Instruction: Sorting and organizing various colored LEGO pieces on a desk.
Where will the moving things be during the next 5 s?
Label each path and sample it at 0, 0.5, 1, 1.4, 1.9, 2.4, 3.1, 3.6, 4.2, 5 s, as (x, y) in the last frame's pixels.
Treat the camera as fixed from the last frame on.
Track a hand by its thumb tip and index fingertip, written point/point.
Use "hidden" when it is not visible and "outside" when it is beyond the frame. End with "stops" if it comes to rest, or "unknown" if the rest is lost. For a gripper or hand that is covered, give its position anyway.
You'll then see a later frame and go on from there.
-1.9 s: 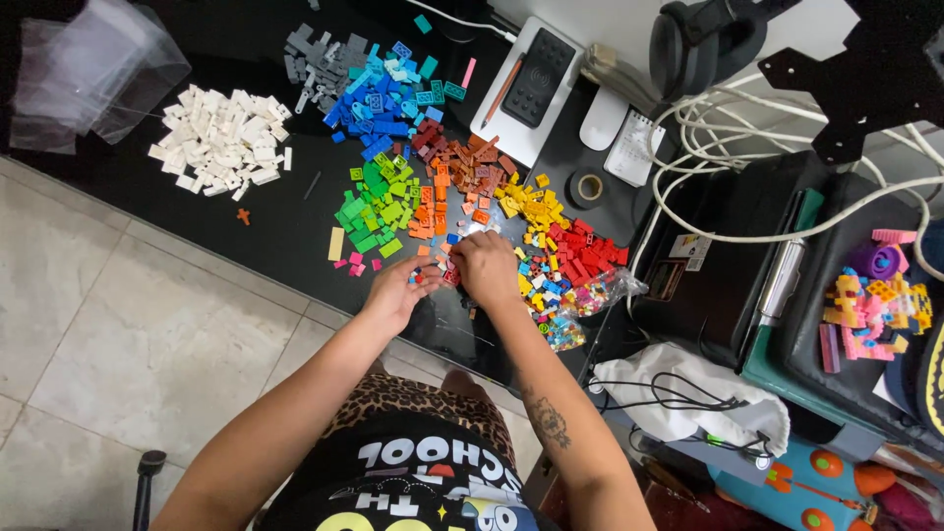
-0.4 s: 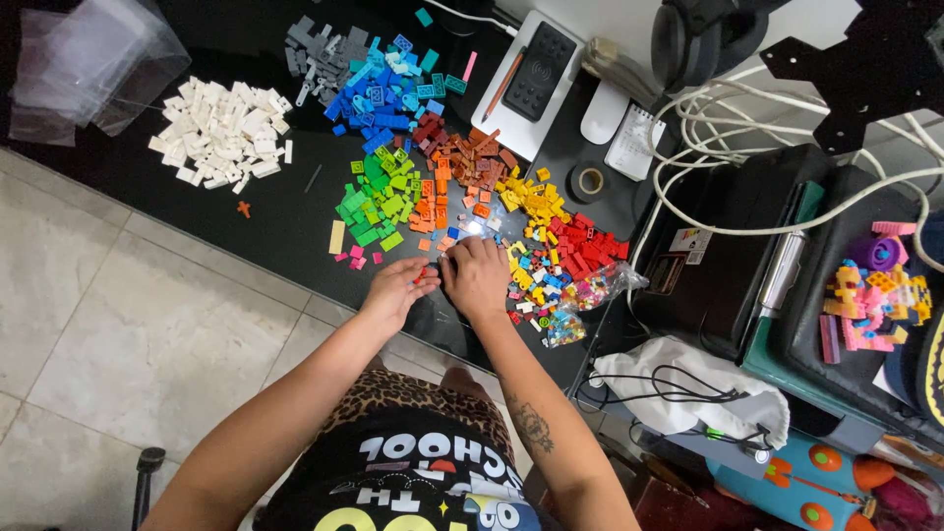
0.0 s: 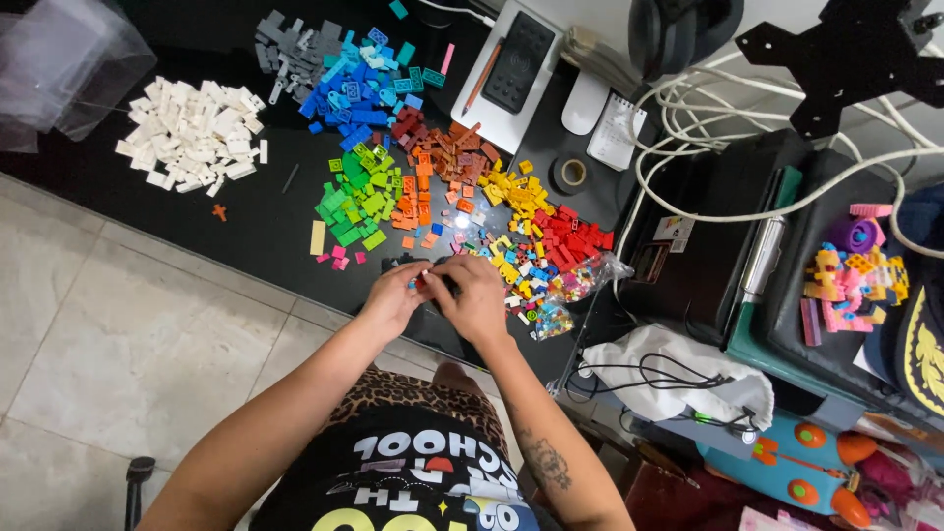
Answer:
handful of small red, pink and white LEGO pieces: (417, 280) (418, 280) (428, 282) (431, 276) (431, 272) (456, 273) (494, 286) (630, 307) (561, 293) (427, 296)
left hand: (415, 267)/(427, 265) (420, 261)/(424, 266) (424, 257)/(435, 272) (425, 254)/(439, 265) (427, 252)/(439, 263) (453, 254)/(462, 267) (495, 263)/(500, 278) (634, 288)/(642, 301) (565, 271)/(576, 279) (426, 274)/(436, 286)
right hand: (430, 276)/(439, 273) (458, 276)/(468, 260) (468, 256)/(471, 249) (469, 252)/(473, 250) (469, 250)/(468, 242) (875, 319)/(891, 321) (859, 320)/(874, 324) (818, 324)/(838, 323) (602, 311)/(616, 303) (533, 267)/(539, 259)

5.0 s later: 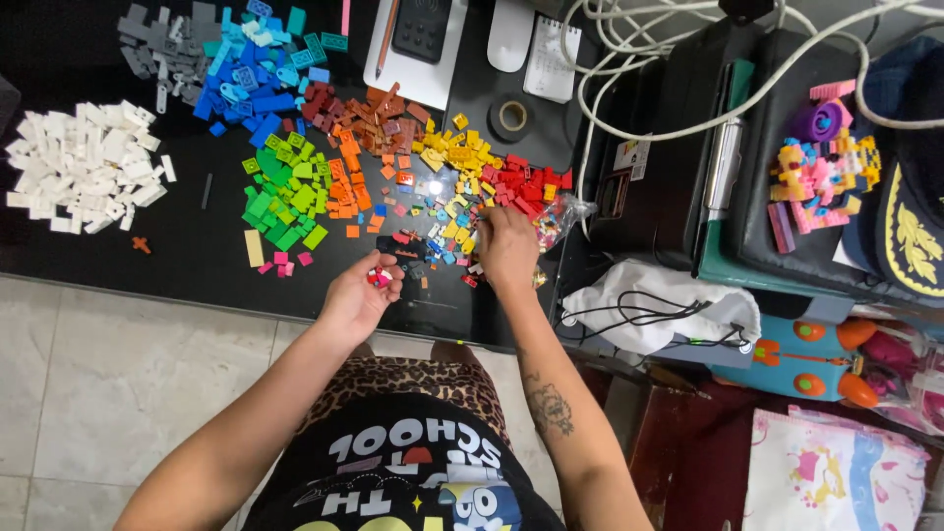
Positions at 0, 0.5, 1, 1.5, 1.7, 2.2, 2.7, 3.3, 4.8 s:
handful of small red, pink and white LEGO pieces: (381, 276) (416, 253) (405, 253) (415, 246) (408, 247) (420, 232) (415, 232) (411, 231) (381, 221)
left hand: (373, 253)/(387, 263) (411, 232)/(424, 238) (400, 233)/(414, 239) (412, 225)/(427, 230) (400, 226)/(416, 232) (414, 212)/(427, 216) (408, 212)/(421, 218) (405, 210)/(420, 217) (374, 204)/(388, 207)
right hand: (481, 223)/(486, 212) (462, 225)/(465, 212) (459, 214)/(469, 211) (451, 225)/(450, 219) (442, 219)/(448, 211) (437, 215)/(442, 210) (437, 222)/(442, 217) (437, 220)/(442, 217) (441, 204)/(440, 189)

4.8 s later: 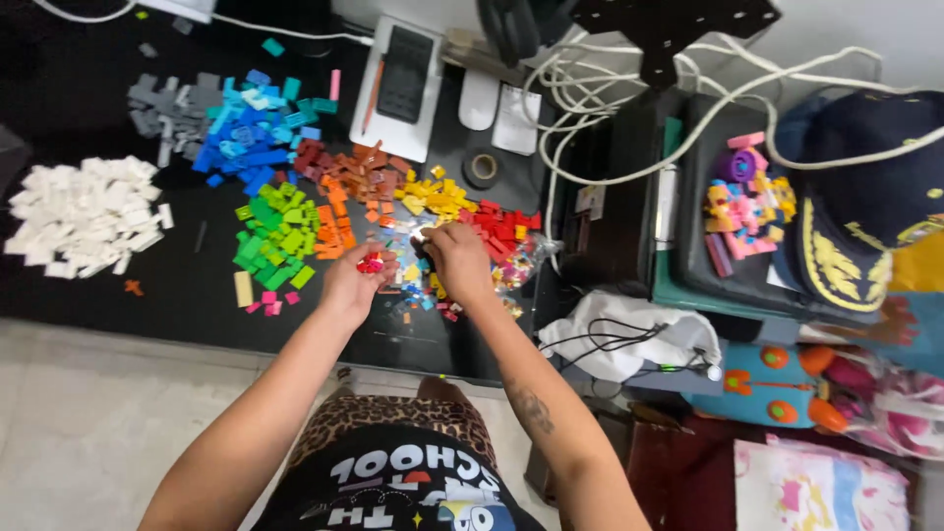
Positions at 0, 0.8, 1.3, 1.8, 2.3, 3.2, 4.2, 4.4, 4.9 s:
handful of small red, pink and white LEGO pieces: (370, 264) (381, 279) (401, 271) (367, 273) (356, 281) (357, 281) (368, 288) (369, 292) (368, 299)
left hand: (365, 248)/(377, 251) (378, 257)/(389, 263) (396, 253)/(408, 260) (361, 254)/(378, 255) (349, 264)/(365, 262) (353, 261)/(370, 261) (362, 272)/(377, 276) (361, 273)/(376, 274) (360, 280)/(375, 284)
right hand: (429, 246)/(428, 233) (675, 246)/(674, 238) (742, 261)/(761, 250) (434, 253)/(441, 241) (424, 261)/(425, 250) (412, 253)/(414, 236) (401, 253)/(401, 247) (396, 262)/(398, 257) (380, 264)/(384, 255)

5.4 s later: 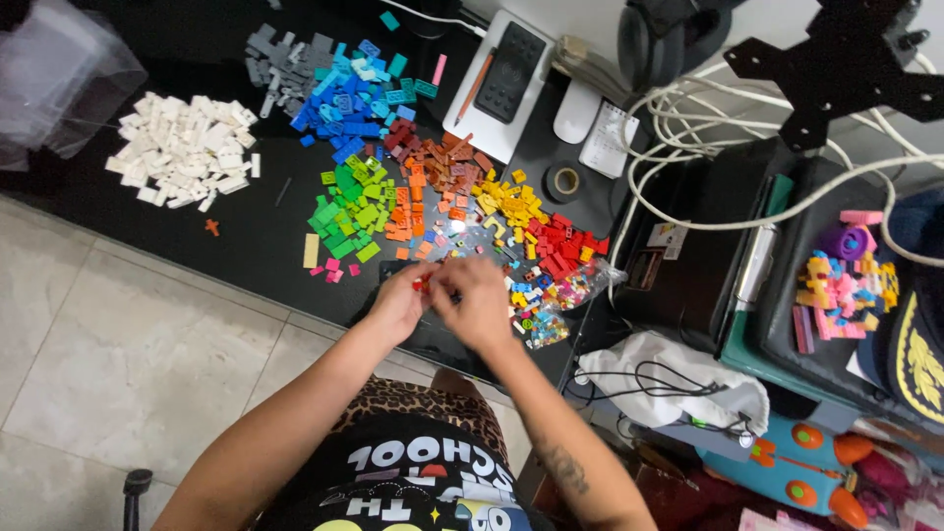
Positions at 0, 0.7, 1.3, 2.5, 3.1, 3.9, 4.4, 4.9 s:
clear plastic bag of small LEGO pieces: (587, 282) (587, 282) (587, 282) (576, 283) (539, 307) (533, 313) (533, 314) (545, 317)
handful of small red, pink and white LEGO pieces: (419, 285) (410, 301) (439, 282) (470, 279) (523, 289) (527, 293) (529, 294) (540, 296)
left hand: (421, 266)/(432, 266) (410, 281)/(424, 290) (439, 265)/(449, 269) (476, 257)/(487, 267) (531, 270)/(539, 275) (537, 292)/(544, 295) (529, 279)/(537, 281) (549, 294)/(552, 295)
right hand: (438, 287)/(441, 279) (481, 298)/(488, 286) (479, 292)/(479, 279) (601, 268)/(597, 275) (547, 304)/(548, 300) (543, 300)/(542, 298) (553, 303)/(557, 302) (566, 304)/(568, 299)

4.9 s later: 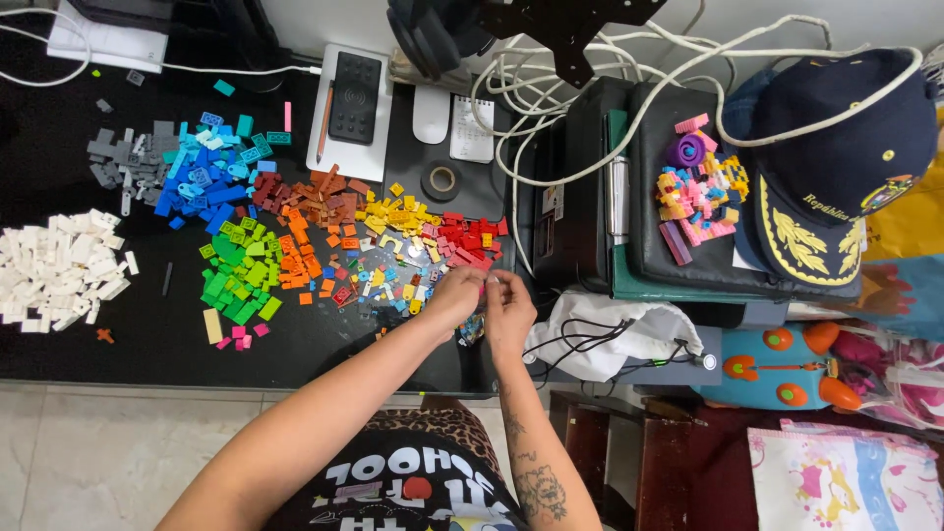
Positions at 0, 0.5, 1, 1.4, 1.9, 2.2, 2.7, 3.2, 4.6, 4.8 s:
clear plastic bag of small LEGO pieces: (478, 299) (482, 302) (483, 300) (480, 292) (473, 283) (488, 277) (474, 264) stops
left hand: (477, 277)/(484, 277) (476, 279)/(484, 268) (484, 285)/(484, 276) (480, 268)/(483, 261) (463, 263)/(457, 257) (239, 445)/(247, 418) (396, 343)/(403, 316) (402, 321)/(409, 290) (411, 300)/(414, 303) (410, 304)/(413, 309)
right hand: (491, 280)/(494, 275) (492, 278)/(494, 280) (491, 280)/(491, 279) (493, 281)/(493, 278) (495, 280)/(495, 276) (502, 282)/(519, 272) (445, 315)/(448, 292) (436, 306)/(442, 297) (411, 301)/(416, 292) (416, 308)/(415, 300)

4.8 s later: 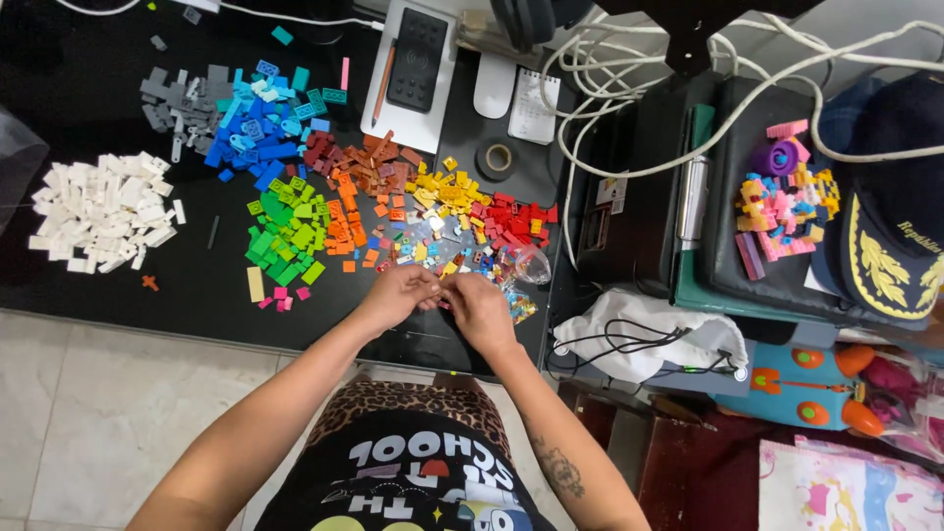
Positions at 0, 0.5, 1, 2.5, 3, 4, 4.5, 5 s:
handful of tiny green and orange LEGO pieces: hidden hidden (398, 271) (410, 315) (394, 281) (371, 294) (392, 281) (380, 291)
left hand: (436, 285)/(438, 289) (426, 262)/(438, 268) (397, 259)/(411, 260) (408, 301)/(423, 302) (389, 266)/(407, 266) (361, 278)/(377, 284) (384, 268)/(399, 270) (374, 276)/(391, 279)
right hand: (447, 292)/(447, 284) (438, 288)/(429, 264) (481, 230)/(487, 225) (423, 262)/(424, 256) (434, 260)/(437, 255) (389, 275)/(385, 266) (410, 271)/(408, 260) (407, 293)/(410, 285)

